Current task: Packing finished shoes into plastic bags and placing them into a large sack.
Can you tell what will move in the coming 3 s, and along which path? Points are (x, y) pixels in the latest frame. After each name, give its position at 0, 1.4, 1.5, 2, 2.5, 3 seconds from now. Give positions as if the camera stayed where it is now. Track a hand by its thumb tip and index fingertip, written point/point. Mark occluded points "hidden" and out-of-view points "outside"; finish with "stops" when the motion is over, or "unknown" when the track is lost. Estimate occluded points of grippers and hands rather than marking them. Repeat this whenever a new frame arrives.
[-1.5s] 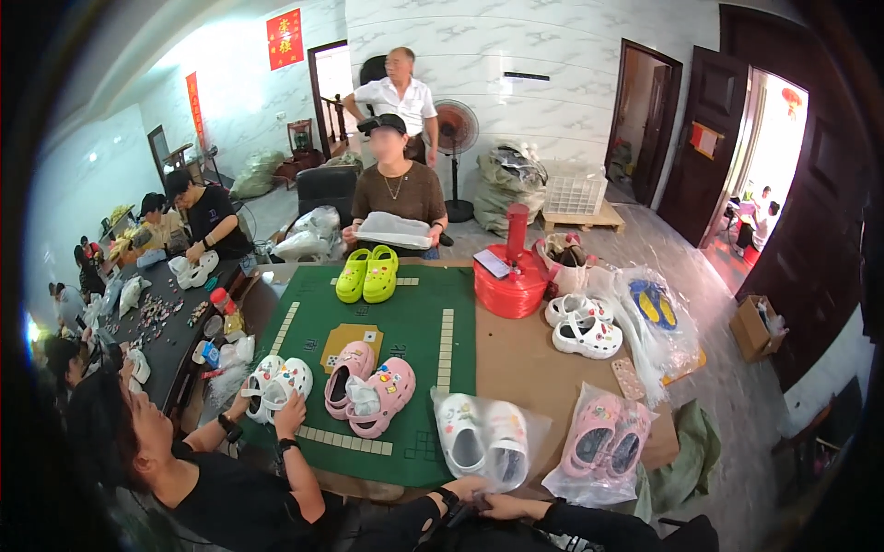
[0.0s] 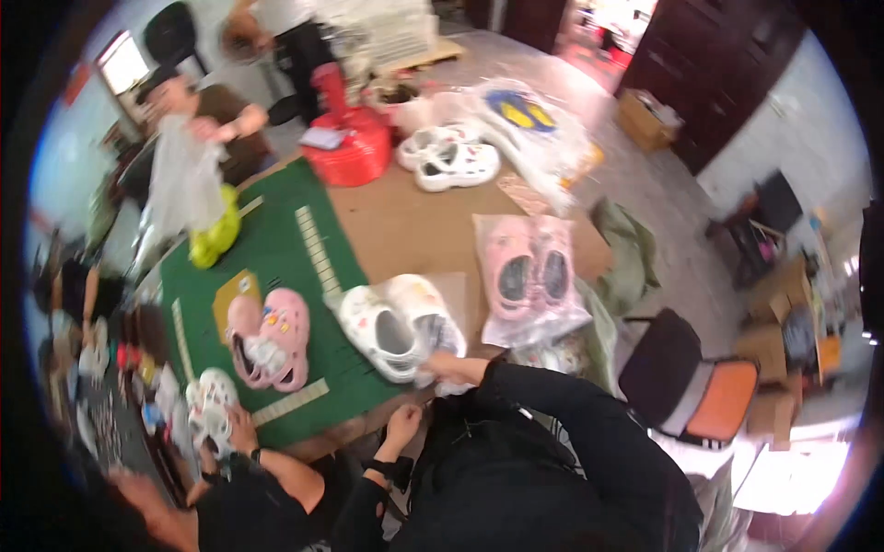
white clogs in a clear plastic bag: (402, 328) (528, 360) (540, 351) (523, 360) (518, 361) (536, 368)
left hand: (418, 414)/(418, 414) (521, 435)/(517, 434) (533, 428)/(528, 427) (525, 432)/(521, 433) stops
right hand: (414, 367)/(419, 371) (544, 400)/(545, 399) (540, 388)/(541, 386) (523, 380)/(524, 376) (505, 397)/(505, 394) (534, 427)/(533, 426)

